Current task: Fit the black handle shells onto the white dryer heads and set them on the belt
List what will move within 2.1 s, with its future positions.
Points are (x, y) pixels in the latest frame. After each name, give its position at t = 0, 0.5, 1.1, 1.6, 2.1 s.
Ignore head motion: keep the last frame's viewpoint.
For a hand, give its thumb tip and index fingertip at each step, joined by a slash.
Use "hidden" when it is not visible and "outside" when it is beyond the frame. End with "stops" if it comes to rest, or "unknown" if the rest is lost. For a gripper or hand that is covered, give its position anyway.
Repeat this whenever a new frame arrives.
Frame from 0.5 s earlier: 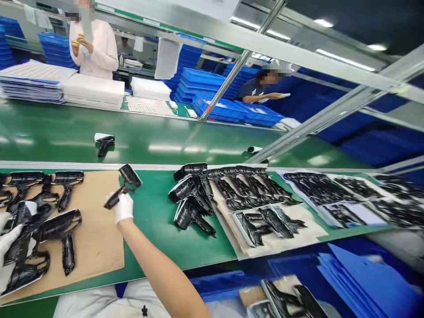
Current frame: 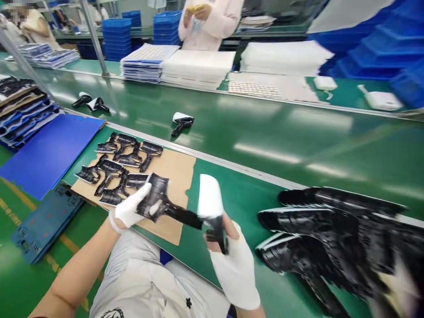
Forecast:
black and white dryer shell half: (162, 201) (166, 244) (166, 247) (207, 237) (178, 250)
black and white dryer shell half: (212, 210) (176, 219) (176, 220) (213, 218) (191, 244)
left hand: (152, 182)/(160, 185) (166, 198)/(179, 200) (168, 205)/(183, 210) (175, 221)/(184, 207) (197, 261)/(195, 208)
right hand: (211, 228)/(213, 208) (189, 234)/(186, 217) (190, 235)/(183, 220) (194, 243)/(181, 244) (183, 242)/(166, 260)

